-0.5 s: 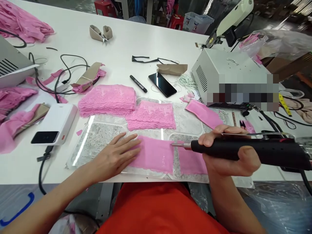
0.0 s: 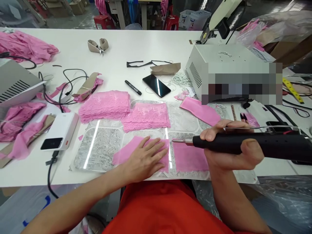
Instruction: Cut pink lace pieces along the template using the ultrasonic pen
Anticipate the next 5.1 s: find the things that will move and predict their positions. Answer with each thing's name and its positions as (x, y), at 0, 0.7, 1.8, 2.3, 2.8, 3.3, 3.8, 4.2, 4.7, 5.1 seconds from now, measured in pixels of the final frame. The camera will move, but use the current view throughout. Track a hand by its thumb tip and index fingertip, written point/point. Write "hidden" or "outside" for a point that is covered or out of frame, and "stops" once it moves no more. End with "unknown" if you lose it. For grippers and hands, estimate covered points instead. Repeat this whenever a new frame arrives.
black ultrasonic pen: (249, 145) (239, 143) (216, 138) (162, 135) (156, 132) (155, 132) (153, 135) (143, 138) (140, 141) (131, 146)
left hand: (164, 165)/(167, 151) (164, 164)/(168, 152) (161, 167)/(164, 152) (127, 165)/(133, 154) (128, 166)/(132, 154) (128, 165)/(132, 154) (115, 173)/(119, 163) (114, 174)/(118, 164) (112, 178)/(115, 167) (109, 182)/(113, 171)
right hand: (244, 139)/(230, 127) (230, 140)/(221, 128) (223, 136)/(211, 124) (154, 131)/(152, 122) (150, 130)/(147, 121) (146, 129)/(146, 124) (147, 132)/(145, 125) (138, 136)/(137, 129) (134, 138)/(135, 133) (125, 144)/(128, 139)

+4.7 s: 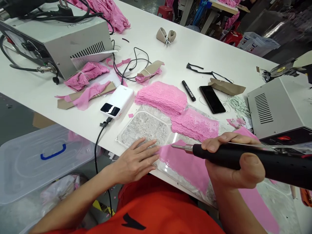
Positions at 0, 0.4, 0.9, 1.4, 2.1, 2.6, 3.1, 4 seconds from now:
black ultrasonic pen: (251, 160) (241, 161) (233, 162) (247, 160) (299, 177) (299, 174) outside outside
left hand: (154, 166)/(161, 158) (149, 168)/(158, 161) (150, 169)/(158, 161) (149, 167)/(160, 160) (166, 163)/(176, 154) (166, 163)/(176, 154) (165, 162)/(176, 154) (190, 189)/(205, 189)
right hand: (241, 153)/(233, 145) (231, 154)/(224, 147) (221, 156)/(214, 145) (239, 155)/(228, 143) (280, 165)/(271, 155) (276, 160)/(269, 154) outside/(303, 171) outside

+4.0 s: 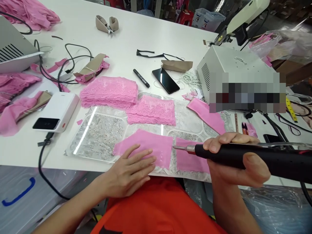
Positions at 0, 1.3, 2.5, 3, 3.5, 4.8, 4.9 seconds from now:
black ultrasonic pen: (253, 157) (257, 171) (280, 150) (271, 147) (266, 146) outside outside
left hand: (146, 175)/(157, 170) (149, 175)/(160, 168) (183, 163)/(188, 154) (183, 162)/(188, 153) (183, 162)/(187, 153) (182, 159)/(186, 148) (182, 159)/(187, 148)
right hand: (246, 154)/(234, 144) (249, 169)/(236, 155) (265, 145)/(254, 135) (254, 142)/(252, 131) (251, 141)/(247, 131) outside/(301, 154) (309, 161)/(299, 153)

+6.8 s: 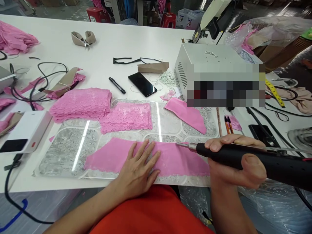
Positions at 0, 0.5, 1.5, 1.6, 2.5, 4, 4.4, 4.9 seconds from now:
black ultrasonic pen: (253, 160) (247, 160) (230, 164) (225, 165) (217, 172) (310, 182) (310, 182) outside
left hand: (158, 169)/(161, 153) (158, 169)/(160, 154) (154, 179)/(157, 168) (151, 182)/(157, 174) (153, 193)/(156, 181) (172, 162)/(176, 150) (172, 162)/(175, 150) (169, 161)/(174, 149)
right hand: (243, 156)/(238, 147) (237, 155)/(231, 147) (223, 158)/(215, 147) (219, 161)/(209, 148) (214, 171)/(202, 156) (294, 173)/(280, 162) (288, 169)/(279, 161) outside/(311, 176)

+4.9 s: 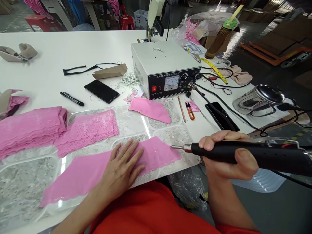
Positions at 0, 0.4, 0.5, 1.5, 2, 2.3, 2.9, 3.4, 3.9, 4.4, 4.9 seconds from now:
black ultrasonic pen: (249, 153) (240, 154) (239, 151) (273, 164) (224, 152) (211, 149) stops
pink lined lace panel: (80, 175) (80, 175) (80, 175) (80, 175) (80, 175) (80, 175) (91, 185) (87, 186) (63, 150) (24, 142) hidden
pink lined lace panel: (154, 154) (154, 154) (154, 154) (154, 154) (152, 146) (142, 157) (101, 172) (95, 176) (63, 146) (18, 140) (18, 138)
left hand: (140, 163)/(143, 149) (140, 163)/(144, 149) (140, 163)/(144, 149) (146, 166)/(149, 156) (182, 159)/(183, 158) (133, 146)/(136, 146) (44, 201)/(50, 198) (44, 216)/(52, 202) (1, 150)/(11, 154) outside (65, 142)/(70, 147)
right hand: (236, 149)/(227, 139) (227, 148)/(219, 140) (225, 146)/(219, 140) (259, 159)/(248, 148) unknown

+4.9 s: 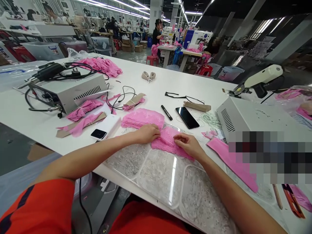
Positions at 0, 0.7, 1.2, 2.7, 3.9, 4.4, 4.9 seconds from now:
thin pink lace piece: (171, 137) (169, 136) (170, 139) (176, 173) (170, 171) (171, 171) (170, 176)
thin pink lace piece: hidden hidden (170, 141) (176, 176) (170, 173) (171, 174) (162, 180)
left hand: (160, 135)/(158, 140) (159, 133)/(157, 138) (156, 141)/(155, 146) (141, 169)/(139, 172) (136, 170)/(136, 174) (139, 170)/(138, 169) (136, 170)/(134, 172)
right hand: (174, 140)/(173, 139) (172, 141)/(172, 140) (172, 150)/(175, 144) (142, 174)/(146, 169) (142, 176)/(141, 173) (143, 169)/(143, 174) (146, 164)/(146, 169)

